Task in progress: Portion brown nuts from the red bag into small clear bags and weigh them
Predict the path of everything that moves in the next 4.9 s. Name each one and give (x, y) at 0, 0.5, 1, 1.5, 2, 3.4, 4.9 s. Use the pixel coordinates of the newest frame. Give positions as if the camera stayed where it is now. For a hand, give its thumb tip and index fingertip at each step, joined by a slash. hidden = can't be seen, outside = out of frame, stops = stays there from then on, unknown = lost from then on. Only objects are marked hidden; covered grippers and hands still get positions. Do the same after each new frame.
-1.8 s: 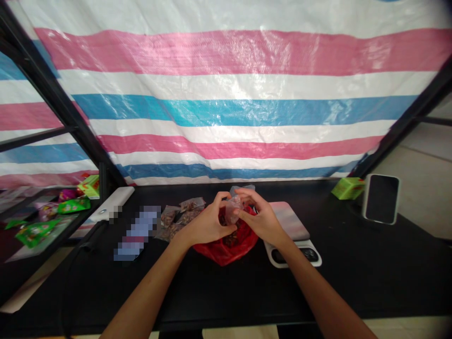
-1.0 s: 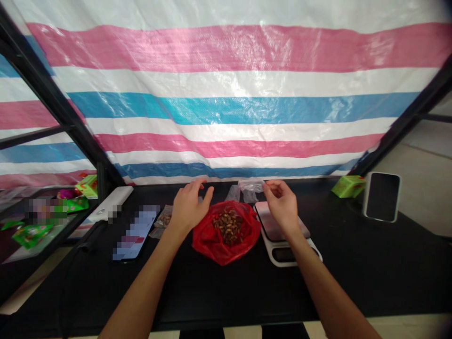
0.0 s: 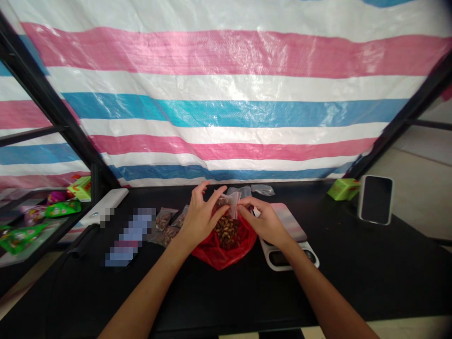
small clear zip bag: (227, 202) (230, 209) (225, 202) (234, 202) (231, 205) (264, 192) (264, 192)
small clear zip bag: (182, 219) (182, 219) (182, 219) (182, 219) (182, 219) (191, 214) (229, 214)
left hand: (225, 205)/(225, 189) (234, 211)/(234, 215) (220, 202)/(221, 207) (218, 216)/(226, 218) (232, 223)/(232, 195) (192, 199)/(187, 195) (232, 210)/(231, 217)
right hand: (239, 206)/(235, 208) (236, 211)/(234, 213) (240, 207)/(236, 207) (236, 204)/(238, 187) (234, 208)/(237, 188) (240, 212)/(238, 207) (231, 215)/(230, 216)

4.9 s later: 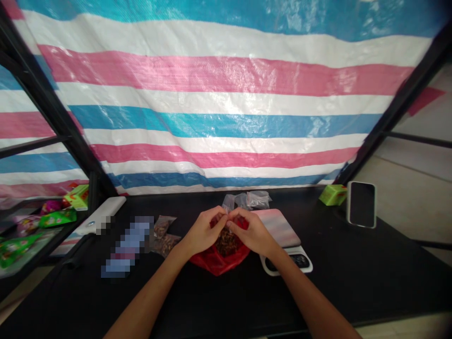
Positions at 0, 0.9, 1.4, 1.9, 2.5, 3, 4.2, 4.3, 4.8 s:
red plastic bag of nuts: (222, 250) (222, 250) (222, 250) (222, 250) (222, 250) (222, 250) (222, 250) (222, 250) (231, 247)
small clear zip bag: (227, 219) (227, 222) (232, 222) (231, 207) (228, 210) (229, 210) (244, 198) (252, 195) (258, 195)
left hand: (229, 216)/(229, 223) (226, 222)/(224, 229) (223, 223)/(221, 228) (219, 231)/(221, 233) (230, 231)/(224, 214) (231, 231)/(227, 210) (212, 205)/(211, 202) (200, 199)/(198, 203) (195, 252)/(201, 230)
right hand: (228, 221)/(227, 223) (231, 221)/(234, 228) (236, 216)/(238, 222) (232, 213)/(235, 193) (231, 216)/(234, 194) (236, 210)/(238, 196) (254, 197)/(256, 198) (262, 197)/(263, 197) (240, 218)/(237, 213)

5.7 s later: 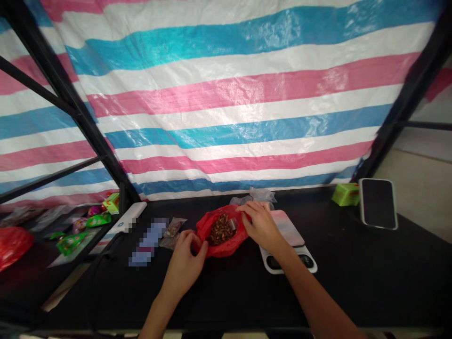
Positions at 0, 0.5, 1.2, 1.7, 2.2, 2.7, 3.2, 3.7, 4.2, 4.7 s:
small clear plastic cup: (232, 224) (232, 224) (234, 222) (243, 208) (292, 214) (282, 208) stops
small clear zip bag: (175, 227) (175, 227) (184, 221) (208, 198) (210, 207) (207, 206) (218, 201) (223, 200) (226, 209) (224, 210)
left hand: (203, 239)/(199, 246) (202, 231)/(204, 232) (182, 225)/(181, 219) (205, 203)/(204, 201) (204, 205)/(202, 199) (203, 198)/(203, 195) (212, 208)/(211, 208) (222, 211)/(224, 210) (224, 210)/(225, 211) (223, 213)/(224, 216)
right hand: (244, 214)/(235, 212) (244, 220)/(233, 218) (236, 225)/(231, 220) (246, 209)/(242, 202) (299, 210)/(299, 210) (219, 212)/(217, 213) (227, 204)/(226, 206) (226, 208)/(223, 207) (226, 214)/(226, 216) (225, 215)/(225, 218)

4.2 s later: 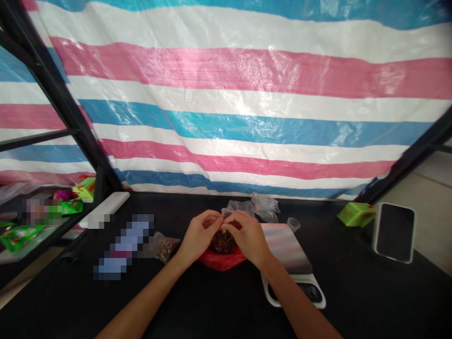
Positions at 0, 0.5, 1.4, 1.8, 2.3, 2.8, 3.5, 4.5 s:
small clear zip bag: (225, 217) (223, 219) (223, 215) (232, 213) (229, 219) (230, 216) (260, 207) (257, 208)
small clear zip bag: (162, 248) (162, 248) (162, 248) (162, 248) (162, 248) (162, 248) (145, 249) (172, 206)
left hand: (223, 219)/(223, 219) (221, 222)/(222, 226) (212, 229)/(220, 230) (222, 229)/(222, 215) (228, 236)/(222, 211) (223, 227)/(220, 205) (177, 226)/(175, 220) (172, 209)/(180, 197)
right hand: (224, 223)/(224, 226) (223, 225)/(222, 228) (231, 216)/(229, 201) (229, 217)/(230, 198) (228, 217)/(230, 209) (245, 210)/(242, 210) (267, 206)/(268, 198) (265, 206)/(262, 196)

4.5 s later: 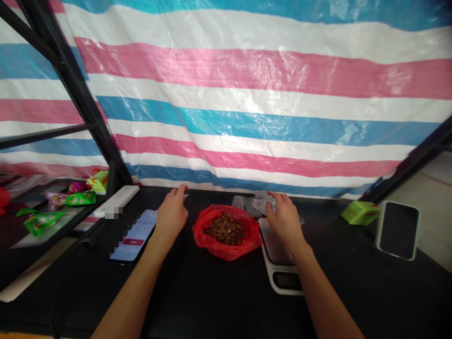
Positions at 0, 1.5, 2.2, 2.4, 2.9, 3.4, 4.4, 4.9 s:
small clear plastic cup: (301, 220) (301, 220) (301, 220) (301, 220) (301, 220) (301, 220) (301, 220) (294, 206)
small clear zip bag: (184, 197) (227, 210) (237, 210) (238, 211) (232, 210) (234, 207) hidden hidden
left hand: (181, 201)/(188, 190) (231, 214)/(228, 223) (226, 226)/(228, 232) (225, 230)/(230, 227) (234, 227)/(228, 213) (230, 221)/(229, 210) (194, 212)/(201, 205) (206, 212)/(215, 207)
right hand: (270, 201)/(268, 192) (230, 217)/(232, 220) (235, 210)/(238, 192) (234, 211)/(238, 193) (237, 211)/(240, 191) (246, 206)/(245, 204) (246, 226)/(236, 222) (296, 211)/(291, 203)

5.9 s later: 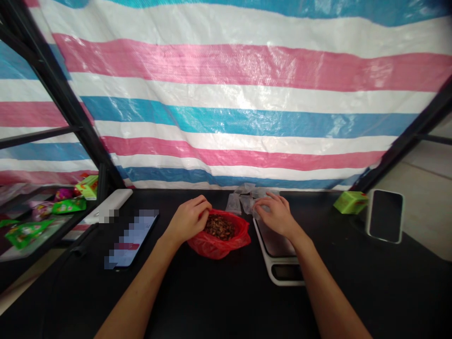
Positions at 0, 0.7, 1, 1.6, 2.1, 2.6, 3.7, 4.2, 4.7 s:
red plastic bag of nuts: (220, 234) (220, 235) (215, 236) (215, 236) (215, 236) (215, 236) (209, 237) stops
small clear plastic cup: (260, 207) hidden hidden (240, 210) (237, 214) (234, 218) (219, 227) (220, 224) (220, 221)
small clear zip bag: hidden (250, 200) (231, 205) (228, 205) (221, 217) (197, 197) (199, 206) (202, 205) (204, 204)
left hand: (206, 209)/(212, 213) (210, 209)/(217, 211) (226, 213)/(226, 195) (230, 209)/(231, 193) (227, 222)/(227, 204) (204, 199)/(204, 189) (200, 211)/(202, 214) (205, 213)/(206, 215) (208, 210)/(211, 211)
right hand: (257, 207)/(253, 210) (262, 193)/(256, 195) (242, 200)/(234, 201) (240, 205)/(234, 207) (236, 221)/(231, 222) (224, 225)/(230, 214) (222, 230)/(219, 223) (229, 228)/(217, 219) (227, 225)/(220, 219)

